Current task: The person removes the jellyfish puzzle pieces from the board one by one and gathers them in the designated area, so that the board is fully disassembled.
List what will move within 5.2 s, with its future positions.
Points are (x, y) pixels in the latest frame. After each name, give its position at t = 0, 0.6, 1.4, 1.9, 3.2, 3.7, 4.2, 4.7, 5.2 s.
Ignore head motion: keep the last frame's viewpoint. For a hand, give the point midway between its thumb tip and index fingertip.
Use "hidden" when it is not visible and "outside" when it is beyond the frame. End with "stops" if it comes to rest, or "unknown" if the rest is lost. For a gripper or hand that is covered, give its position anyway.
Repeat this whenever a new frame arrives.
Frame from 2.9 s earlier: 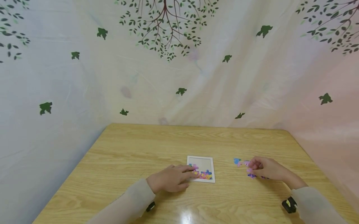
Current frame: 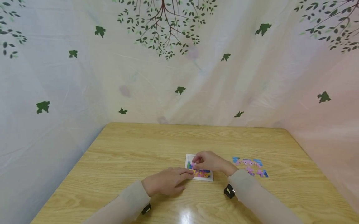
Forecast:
green and pink puzzle edge piece: (191, 166) (191, 165) (192, 163) (208, 166) (238, 169) stops
right hand: (194, 165) (192, 162) (193, 161) (210, 162) (239, 168) (238, 168) (238, 168) (230, 168) (214, 170)

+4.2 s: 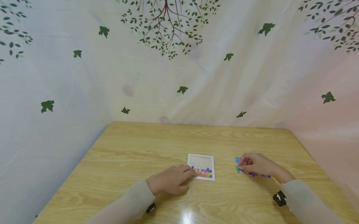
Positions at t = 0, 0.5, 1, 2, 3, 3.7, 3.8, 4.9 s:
blue, orange and yellow puzzle corner piece: (208, 174) (208, 174) (208, 174) (208, 173) (213, 171) (248, 177) (252, 178) (269, 183)
right hand: (240, 167) (231, 167) (216, 169) (209, 172) (214, 169) (248, 173) (251, 175) (268, 181)

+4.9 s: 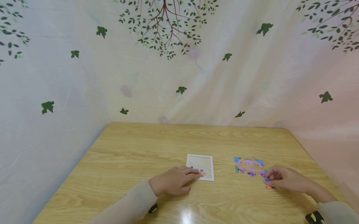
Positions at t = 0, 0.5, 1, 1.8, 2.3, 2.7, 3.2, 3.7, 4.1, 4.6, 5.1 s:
pink and orange puzzle edge piece: (201, 172) (201, 172) (201, 172) (201, 172) (201, 172) (201, 172) (199, 173) (199, 172) (200, 172) (215, 171) (241, 176)
left hand: (197, 179) (197, 180) (196, 181) (195, 181) (192, 180) stops
right hand: (267, 181) (267, 180) (264, 177) (227, 172) (211, 171) (202, 172) (199, 173) (200, 173) (200, 172) (215, 172) (240, 174)

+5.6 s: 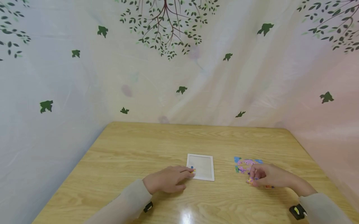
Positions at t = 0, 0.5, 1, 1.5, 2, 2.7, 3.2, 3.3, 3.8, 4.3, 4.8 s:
yellow puzzle corner piece with blue tab: (192, 170) (192, 170) (192, 170) (192, 170) (192, 170) (192, 170) (192, 171) (192, 171) (192, 171) (195, 171) (212, 172)
right hand: (253, 180) (252, 180) (252, 180) (251, 177) (227, 170) (198, 169) (195, 169) (195, 169) (195, 168) (198, 168) (212, 170)

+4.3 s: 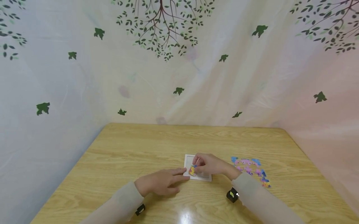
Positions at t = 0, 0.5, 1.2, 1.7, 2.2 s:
yellow puzzle corner piece with blue tab: (192, 170) (209, 172) (233, 175) (236, 178) (237, 178)
right hand: (195, 168) (208, 169) (232, 173) (235, 176) (236, 176)

